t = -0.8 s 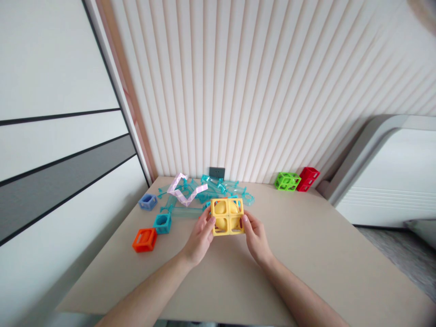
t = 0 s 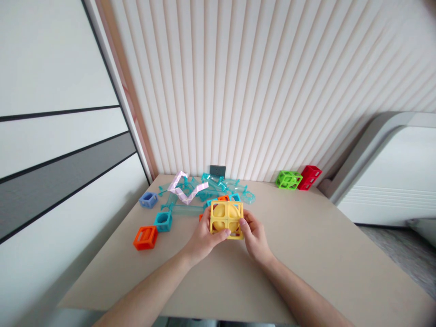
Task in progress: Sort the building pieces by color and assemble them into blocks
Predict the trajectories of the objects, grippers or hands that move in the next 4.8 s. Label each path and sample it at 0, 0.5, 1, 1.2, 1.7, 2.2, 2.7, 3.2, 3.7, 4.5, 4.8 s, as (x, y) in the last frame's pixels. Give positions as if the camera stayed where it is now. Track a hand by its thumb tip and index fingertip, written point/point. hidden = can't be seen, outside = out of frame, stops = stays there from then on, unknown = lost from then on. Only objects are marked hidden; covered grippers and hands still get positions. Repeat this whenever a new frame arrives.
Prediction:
yellow cube block: (227, 220) (227, 220) (228, 216) (228, 216) (229, 216) (231, 216) (229, 217) (228, 211) (225, 215) stops
left hand: (231, 229)/(224, 210) (232, 231)/(224, 206) (233, 235)/(214, 200) (231, 233)/(215, 203) (230, 233)/(217, 206) (232, 236)/(219, 204) (223, 227)/(224, 210) (225, 226)/(221, 204) (217, 214)/(220, 205) (220, 217)/(222, 207) (225, 221)/(219, 207)
right hand: (240, 218)/(233, 211) (241, 218)/(233, 210) (242, 214)/(233, 210) (243, 215)/(234, 210) (243, 215)/(234, 210) (246, 214)/(236, 207) (233, 229)/(244, 200) (238, 223)/(248, 200) (241, 218)/(240, 206) (242, 218)/(243, 203) (239, 220)/(240, 204)

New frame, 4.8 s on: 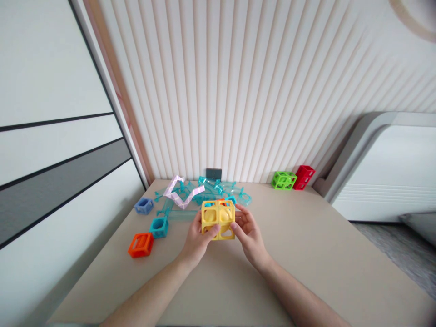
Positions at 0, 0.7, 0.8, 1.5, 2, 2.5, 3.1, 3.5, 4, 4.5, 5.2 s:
yellow cube block: (218, 220) (217, 219) (217, 219) (229, 214) (297, 191) (291, 190) stops
left hand: (219, 224)/(215, 211) (218, 223)/(214, 210) (215, 222)/(214, 209) (214, 230)/(215, 208) (221, 237)/(226, 220) (225, 241)/(231, 228) (220, 225)/(230, 222) (205, 212)/(209, 204) (208, 213)/(209, 202) (214, 225)/(216, 208) (212, 225)/(216, 209)
right hand: (234, 222)/(235, 206) (233, 223)/(235, 207) (233, 223)/(236, 208) (224, 230)/(248, 201) (282, 192)/(315, 191) (278, 194)/(309, 189) (280, 195)/(310, 191) (279, 196)/(309, 191) (281, 195)/(299, 184) (224, 212)/(221, 198) (229, 210)/(223, 198)

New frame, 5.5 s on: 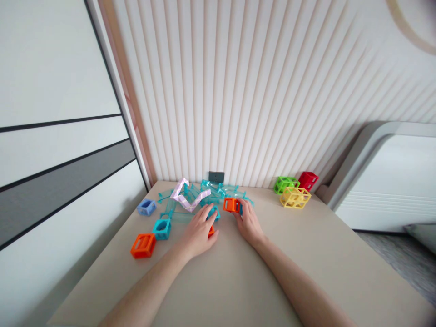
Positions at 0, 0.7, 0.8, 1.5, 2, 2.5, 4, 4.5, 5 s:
orange cube: (231, 205) (225, 214) (223, 215) (214, 213) (203, 208) (201, 208) (215, 218) (223, 235) (220, 227)
orange cube: (211, 232) (211, 232) (211, 232) (211, 232) (211, 232) (211, 232) (240, 212) (236, 215) (223, 210)
teal cube: (240, 208) (234, 215) (233, 216) (234, 211) (236, 210) (239, 207) stops
left hand: (215, 230)/(218, 212) (221, 225)/(220, 205) (220, 223)/(221, 207) (209, 213)/(211, 207) (198, 205)/(199, 203) (193, 204)/(200, 201) (210, 210)/(214, 211) (227, 231)/(232, 221) (219, 219)/(225, 212)
right hand: (235, 210)/(235, 199) (230, 219)/(226, 208) (230, 220)/(225, 209) (231, 218)/(230, 207) (232, 214)/(230, 211) (216, 238)/(209, 227) (248, 210)/(241, 205) (244, 214)/(236, 207) (234, 217)/(228, 208)

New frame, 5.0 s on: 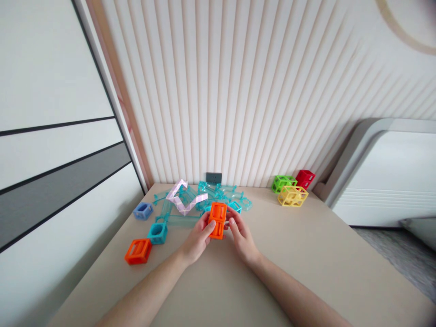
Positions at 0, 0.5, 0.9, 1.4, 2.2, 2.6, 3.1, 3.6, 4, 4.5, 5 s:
orange cube: (216, 229) (218, 230) (220, 228) (221, 229) (223, 234) (221, 235) (220, 237) (221, 236) (227, 232) (224, 237) (228, 232)
orange cube: (218, 212) (220, 213) (222, 212) (222, 213) (225, 216) (221, 218) (220, 219) (221, 219) (225, 217) (218, 223) (224, 217)
orange cube: (138, 252) (138, 252) (138, 252) (138, 252) (138, 252) (144, 252) (149, 247) (142, 243) (195, 198) (202, 208) (219, 202)
left hand: (216, 220)/(222, 213) (218, 221)/(220, 209) (219, 223)/(218, 210) (218, 224)/(218, 211) (168, 243)/(163, 225) (155, 252)/(153, 242) (150, 253)/(167, 234) (148, 241)/(141, 225) (194, 195)/(190, 190) (202, 206)/(199, 202) (219, 214)/(210, 196)
right hand: (231, 218)/(225, 208) (224, 225)/(220, 216) (226, 223)/(221, 214) (225, 224)/(222, 216) (229, 225)/(223, 220) (226, 226)/(220, 219) (226, 227)/(219, 220) (226, 226)/(220, 220) (231, 224)/(226, 216) (224, 229)/(221, 220) (230, 221)/(226, 214)

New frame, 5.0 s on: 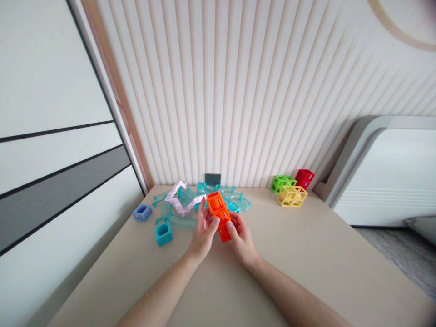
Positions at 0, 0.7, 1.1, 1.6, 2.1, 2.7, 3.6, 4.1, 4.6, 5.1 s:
orange cube: (225, 233) (221, 245) (224, 242) (223, 242) (224, 243) (224, 242) (226, 226) (225, 227) (220, 225) (223, 227)
orange cube: (221, 218) (223, 230) (225, 226) (224, 225) (226, 225) (226, 224) (227, 209) (228, 212) (226, 213) (221, 212)
orange cube: (216, 203) (225, 211) (227, 208) (225, 207) (227, 208) (227, 207) (227, 194) (230, 195) (231, 201) (218, 195)
left hand: (216, 215)/(207, 197) (221, 221)/(222, 208) (223, 224)/(221, 206) (218, 220)/(221, 207) (221, 222)/(223, 208) (221, 221)/(222, 207) (221, 216)/(219, 203) (222, 219)/(217, 204) (226, 224)/(219, 208) (222, 217)/(224, 211)

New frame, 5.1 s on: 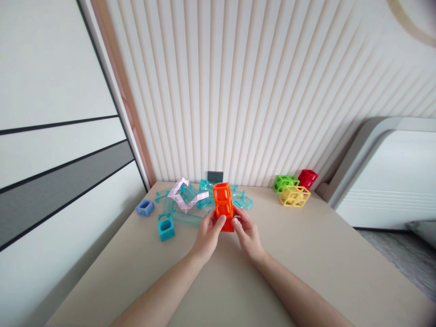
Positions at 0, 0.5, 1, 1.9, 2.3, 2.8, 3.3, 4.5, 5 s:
orange cube: (222, 193) (224, 194) (223, 196) (222, 196) (222, 196) (229, 191) (232, 192) (228, 191) (234, 201)
left hand: (225, 214)/(228, 209) (221, 214)/(230, 210) (224, 216)/(226, 214) (227, 218)/(226, 212) (228, 219)/(224, 209) (225, 215)/(224, 205) (226, 214)/(224, 204) (224, 214)/(223, 206) (231, 223)/(223, 212)
right hand: (234, 219)/(230, 206) (237, 217)/(232, 215) (233, 222)/(230, 222) (231, 221)/(227, 218) (231, 221)/(226, 220) (235, 217)/(227, 213) (233, 218)/(229, 211) (235, 215)/(231, 205) (230, 221)/(235, 207)

